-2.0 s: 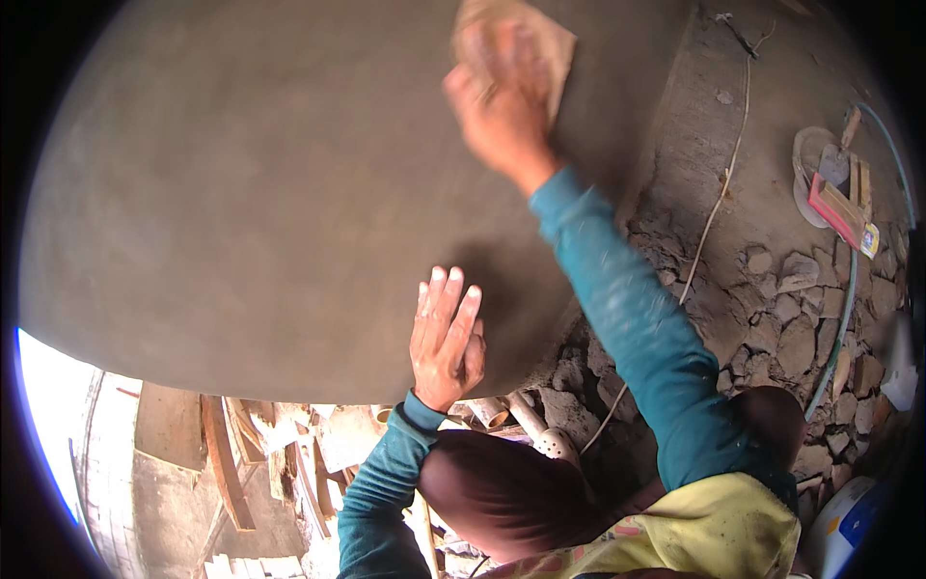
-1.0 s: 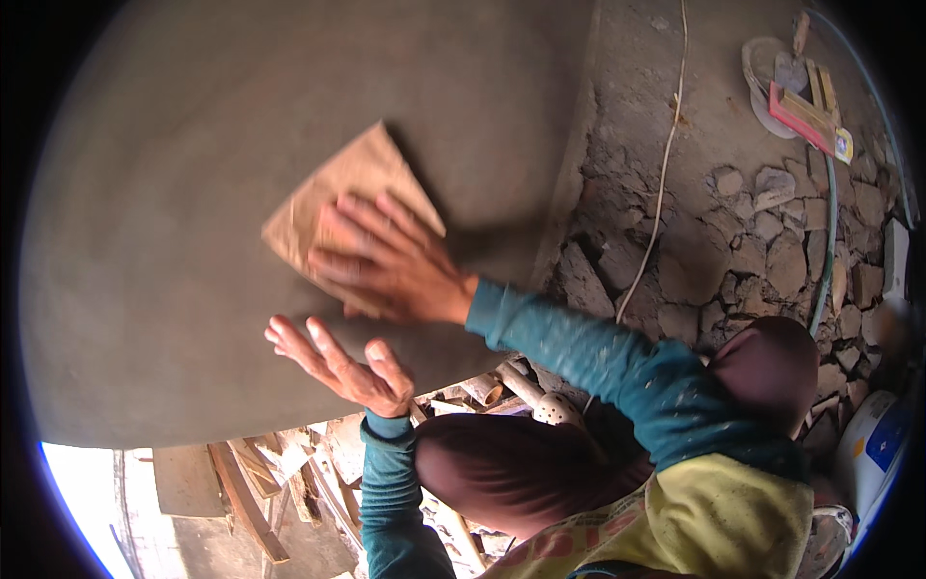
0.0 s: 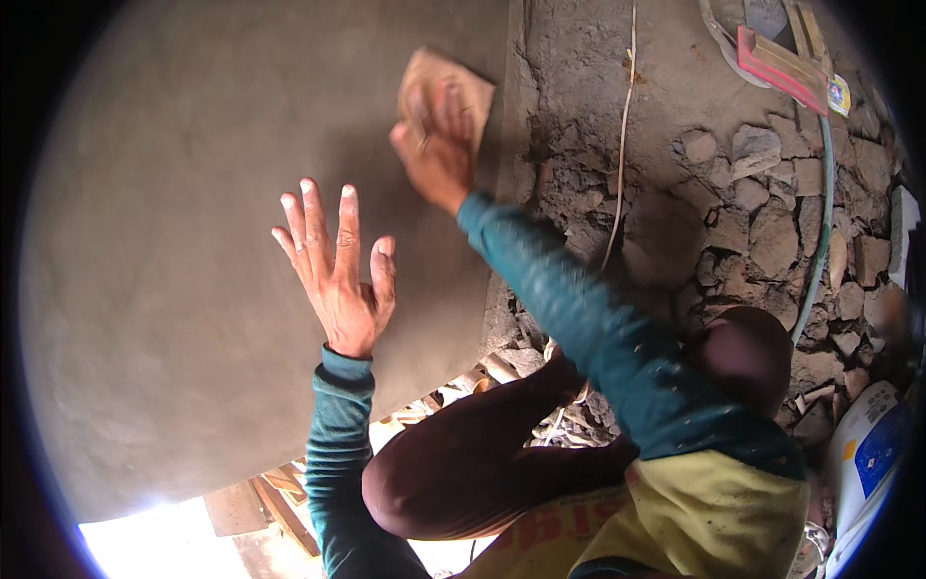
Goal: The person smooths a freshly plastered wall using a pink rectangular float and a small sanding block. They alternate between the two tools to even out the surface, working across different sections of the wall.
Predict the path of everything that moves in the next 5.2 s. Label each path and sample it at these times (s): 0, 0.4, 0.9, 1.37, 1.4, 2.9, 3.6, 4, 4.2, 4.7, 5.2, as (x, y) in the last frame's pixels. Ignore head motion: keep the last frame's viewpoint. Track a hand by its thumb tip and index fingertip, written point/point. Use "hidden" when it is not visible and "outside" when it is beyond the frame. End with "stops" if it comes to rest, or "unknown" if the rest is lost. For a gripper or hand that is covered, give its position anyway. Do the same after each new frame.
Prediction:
folded brown paper pad: (447, 104) (467, 67) (520, 72) (522, 113) (507, 120) (490, 141) (471, 113) (454, 152) (498, 172) (488, 127) (489, 71)
left hand: (380, 237)/(352, 186) (373, 206)/(346, 155) (401, 163)/(397, 115) (425, 142)/(421, 96) (422, 146)/(418, 102) (413, 149)/(409, 102) (400, 180)/(399, 147) (394, 187)/(396, 159) (393, 196)/(398, 170) (388, 208)/(384, 187) (416, 199)/(416, 182)
right hand: (401, 143)/(426, 101) (428, 107)/(453, 76) (487, 85)/(501, 64) (488, 123)/(501, 100) (476, 132)/(488, 104) (447, 170)/(474, 125) (431, 193)/(454, 145) (415, 191)/(441, 138) (443, 214)/(467, 165) (443, 193)/(464, 146) (445, 113)/(472, 72)

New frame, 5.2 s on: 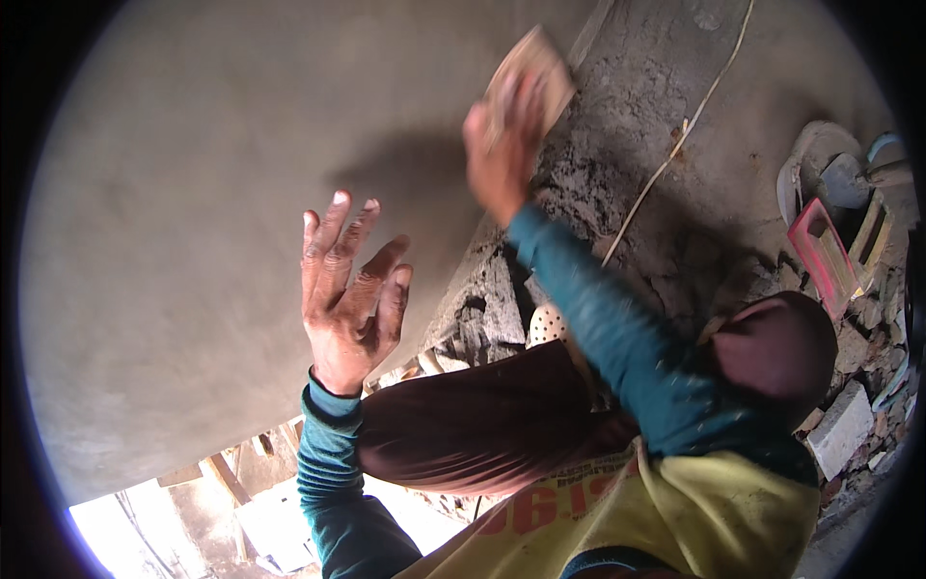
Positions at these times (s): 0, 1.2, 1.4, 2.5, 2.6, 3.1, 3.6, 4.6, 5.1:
folded brown paper pad: (530, 87) (538, 2) (487, 86) outside (446, 60) outside outside (370, 143) (488, 131)
left hand: (397, 263)/(402, 241) (374, 212)/(375, 177) (405, 211)/(407, 178) (375, 205)/(377, 171) (378, 206)/(377, 170) (359, 206)/(350, 162) (347, 205)/(335, 156) (346, 216)/(273, 159) (342, 216)/(290, 153)
right hand: (459, 121)/(509, 77) (446, 33)/outside (426, 119)/(453, 53) (412, 15)/outside (377, 119)/(383, 41) (375, 26)/outside (332, 8)/outside (330, 220)/(300, 177) (428, 142)/(474, 87)

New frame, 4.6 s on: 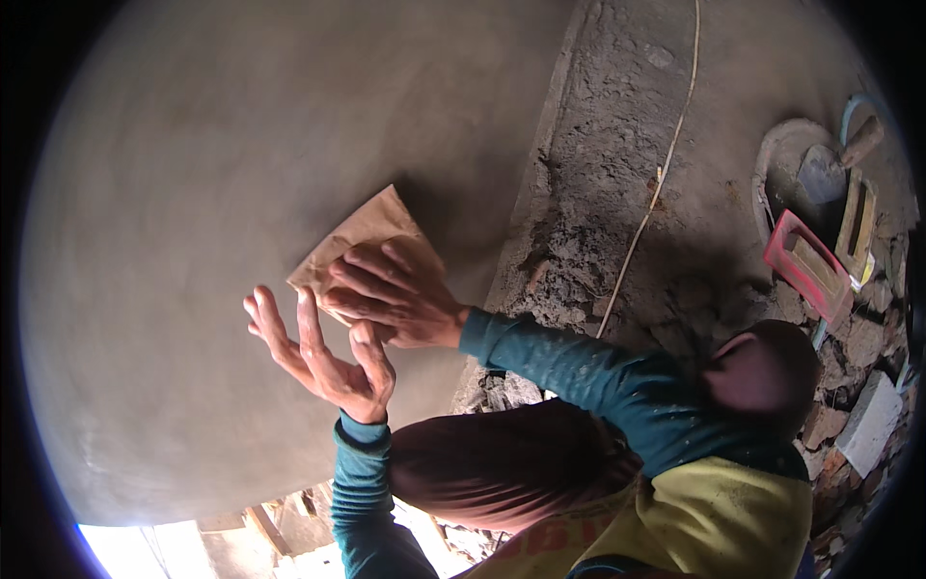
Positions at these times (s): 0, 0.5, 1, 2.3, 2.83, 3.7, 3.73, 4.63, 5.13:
folded brown paper pad: (369, 258) (466, 229) (481, 193) (511, 63) (470, 113) (495, 4) outside outside (401, 7)
left hand: (352, 324)/(296, 288) (349, 324)/(307, 283) (371, 322)/(352, 283) (397, 319)/(394, 296) (407, 312)/(409, 287) (417, 298)/(416, 277) (420, 294)/(420, 273) (422, 281)/(418, 253) (418, 285)/(414, 257)
right hand: (347, 320)/(318, 290) (418, 247)/(448, 193) (433, 209)/(476, 167) (480, 77)/(504, 40) (432, 147)/(440, 90) (422, 61)/(440, 27) (448, 22)/(464, 10) (403, 4)/outside (350, 25)/outside

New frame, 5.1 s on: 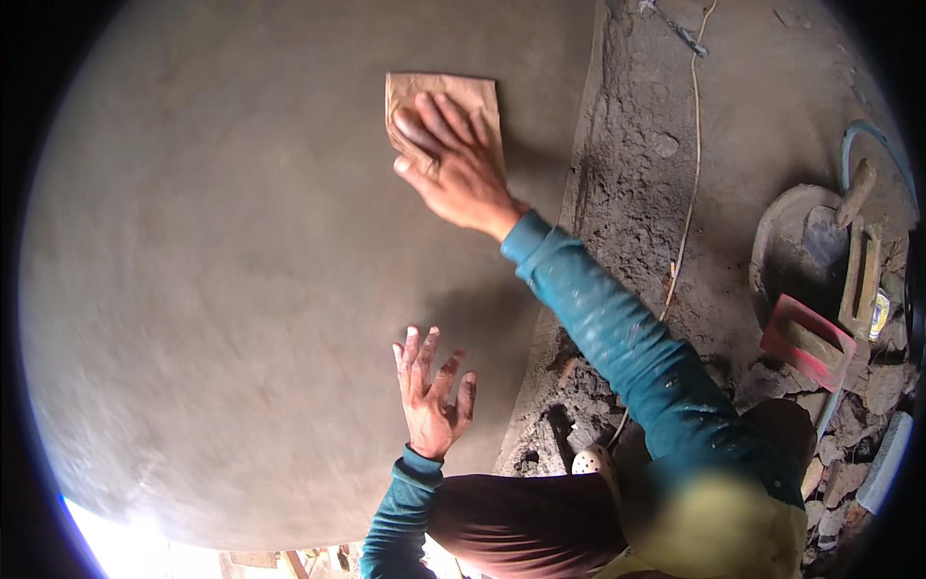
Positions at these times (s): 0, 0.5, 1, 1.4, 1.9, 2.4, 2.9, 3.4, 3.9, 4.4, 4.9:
folded brown paper pad: (444, 127) (476, 35) (479, 83) (459, 111) (521, 148) (579, 104) (519, 172) (569, 122) (518, 75) (457, 163) (454, 209)
left hand: (464, 375)/(462, 352) (474, 368)/(475, 344) (468, 371)/(465, 350) (470, 371)/(466, 348) (474, 363)/(469, 338) (477, 363)/(470, 337) (469, 370)/(462, 351) (463, 366)/(456, 347) (446, 361)/(437, 335) (420, 380)/(403, 354) (447, 388)/(437, 364)
right hand: (402, 147)/(406, 95) (415, 62)/(427, 25) (423, 118)/(435, 73) (414, 138)/(425, 87) (486, 169)/(499, 126) (520, 114)/(538, 89) (489, 179)/(504, 139) (517, 122)/(525, 103) (446, 102)/(464, 56) (411, 247)/(407, 186) (423, 274)/(414, 216)

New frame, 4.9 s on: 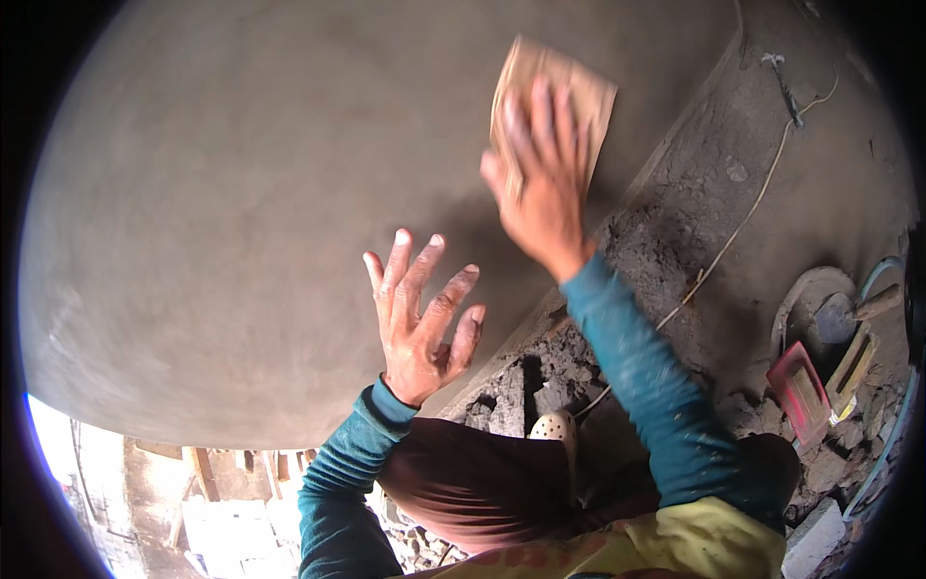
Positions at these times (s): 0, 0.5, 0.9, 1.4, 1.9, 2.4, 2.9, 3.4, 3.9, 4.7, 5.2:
folded brown paper pad: (553, 116) (565, 162) (566, 149) (555, 158) (582, 95) (605, 47) (566, 110) (525, 183) (532, 104) (533, 85) (575, 56)
left hand: (466, 307)/(467, 274) (476, 310)/(479, 283) (485, 318)/(486, 295) (499, 300)/(502, 265) (476, 300)/(472, 266) (490, 319)/(491, 287) (485, 323)/(487, 292) (491, 321)/(490, 289) (478, 318)/(476, 284) (460, 306)/(456, 275) (460, 304)/(460, 273)
right hand: (482, 168)/(505, 102) (513, 188)/(533, 130) (525, 181)/(544, 124) (510, 193)/(525, 136) (542, 138)/(562, 80) (559, 92)/(584, 39) (516, 166)/(540, 103) (479, 217)/(495, 154) (480, 158)/(494, 93) (481, 147)/(498, 77) (502, 115)/(526, 57)

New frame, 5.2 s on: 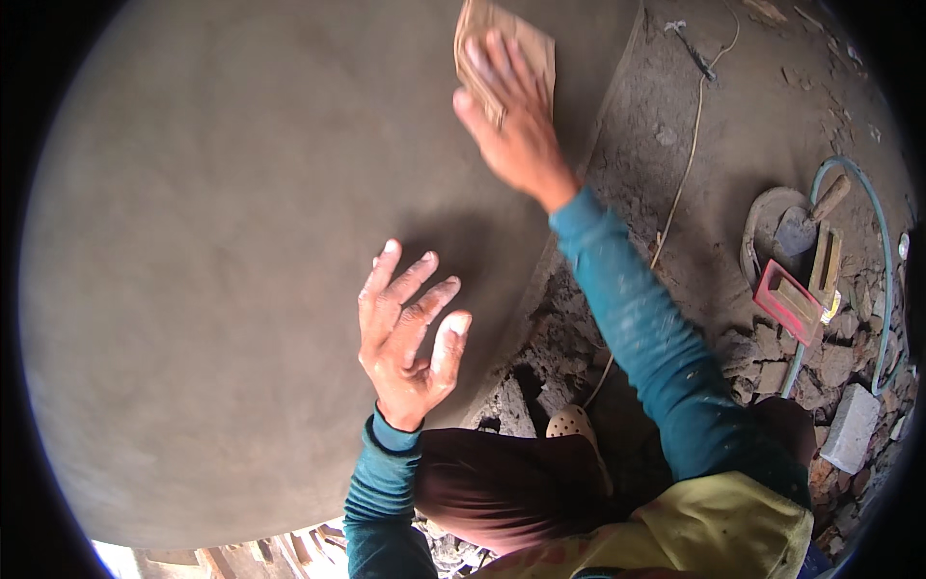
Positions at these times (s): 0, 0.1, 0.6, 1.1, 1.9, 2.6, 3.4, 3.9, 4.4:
folded brown paper pad: (505, 61) (479, 157) (467, 202) (447, 182) (418, 186) (503, 219) (525, 178) (503, 155) (518, 169)
left hand: (452, 319)/(444, 288) (451, 320)/(444, 291) (434, 331)/(429, 301) (410, 343)/(401, 312) (427, 342)/(423, 314) (428, 348)/(422, 316) (449, 345)/(440, 320) (453, 341)/(438, 311) (462, 336)/(444, 303)
right hand: (446, 129)/(459, 70) (438, 217)/(443, 153) (436, 235)/(440, 170) (411, 248)/(405, 181) (384, 240)/(382, 171) (450, 248)/(478, 191) (473, 206)/(495, 157) (451, 202)/(471, 145) (470, 203)/(486, 151)

